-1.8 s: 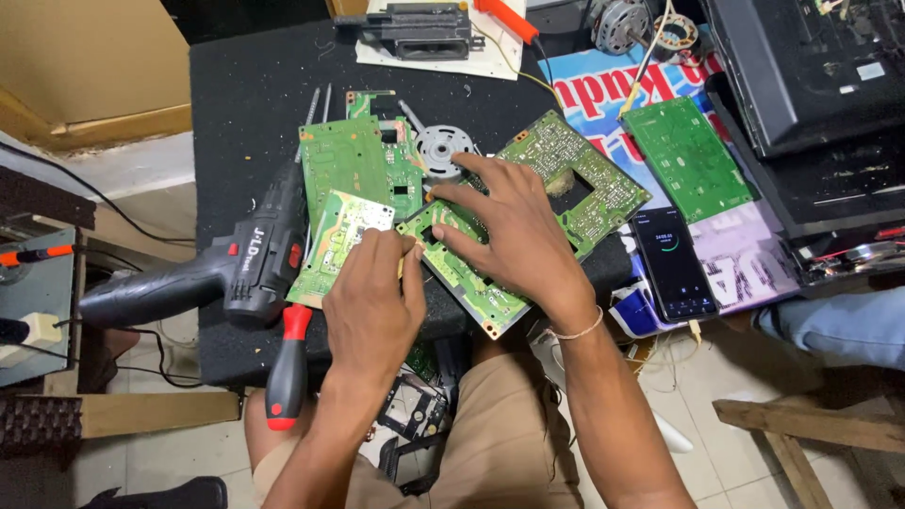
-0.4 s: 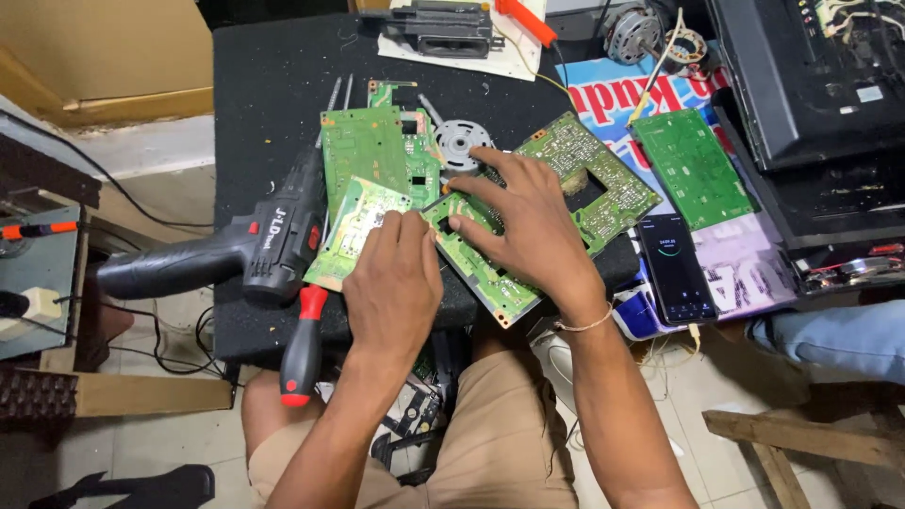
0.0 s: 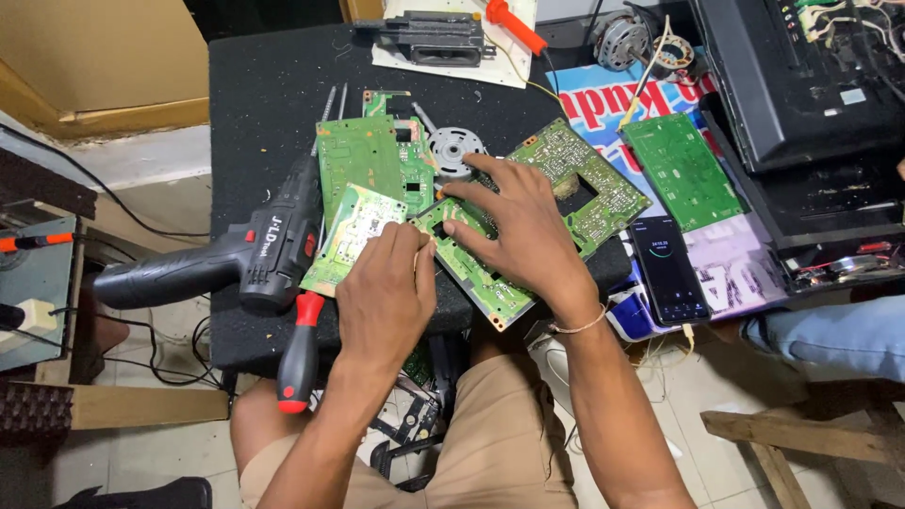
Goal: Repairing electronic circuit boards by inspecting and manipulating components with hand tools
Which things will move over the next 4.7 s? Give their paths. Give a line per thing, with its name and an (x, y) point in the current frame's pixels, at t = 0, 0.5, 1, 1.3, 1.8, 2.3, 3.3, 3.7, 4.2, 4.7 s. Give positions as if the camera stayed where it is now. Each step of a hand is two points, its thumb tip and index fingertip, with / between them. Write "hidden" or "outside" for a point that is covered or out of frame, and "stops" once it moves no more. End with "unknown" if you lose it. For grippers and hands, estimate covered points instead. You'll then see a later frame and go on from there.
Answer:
small yellow-handled tool: hidden (410, 269) (417, 422) (384, 413) (449, 441) (435, 487) (392, 303) (407, 259) (415, 247) (415, 247)
large olive-green circuit board with cutouts: (552, 209) (553, 208) (548, 216) (536, 222) (522, 231) (522, 231) (522, 231) (553, 212) stops
left hand: (428, 243)/(423, 251) (426, 247)/(428, 251) (437, 402)/(434, 400) (397, 400)/(399, 396) (455, 415)/(467, 418) (446, 442)/(450, 465) (414, 291)/(408, 279) (426, 250)/(423, 246) (425, 236)/(422, 234) (425, 230)/(421, 234)
right hand: (445, 224)/(443, 194) (442, 225)/(443, 192) (480, 238)/(455, 250) (460, 243)/(437, 252) (518, 229)/(488, 228) (425, 472)/(422, 456) (455, 228)/(453, 182) (440, 233)/(439, 200) (434, 225)/(440, 195) (431, 220)/(440, 194)

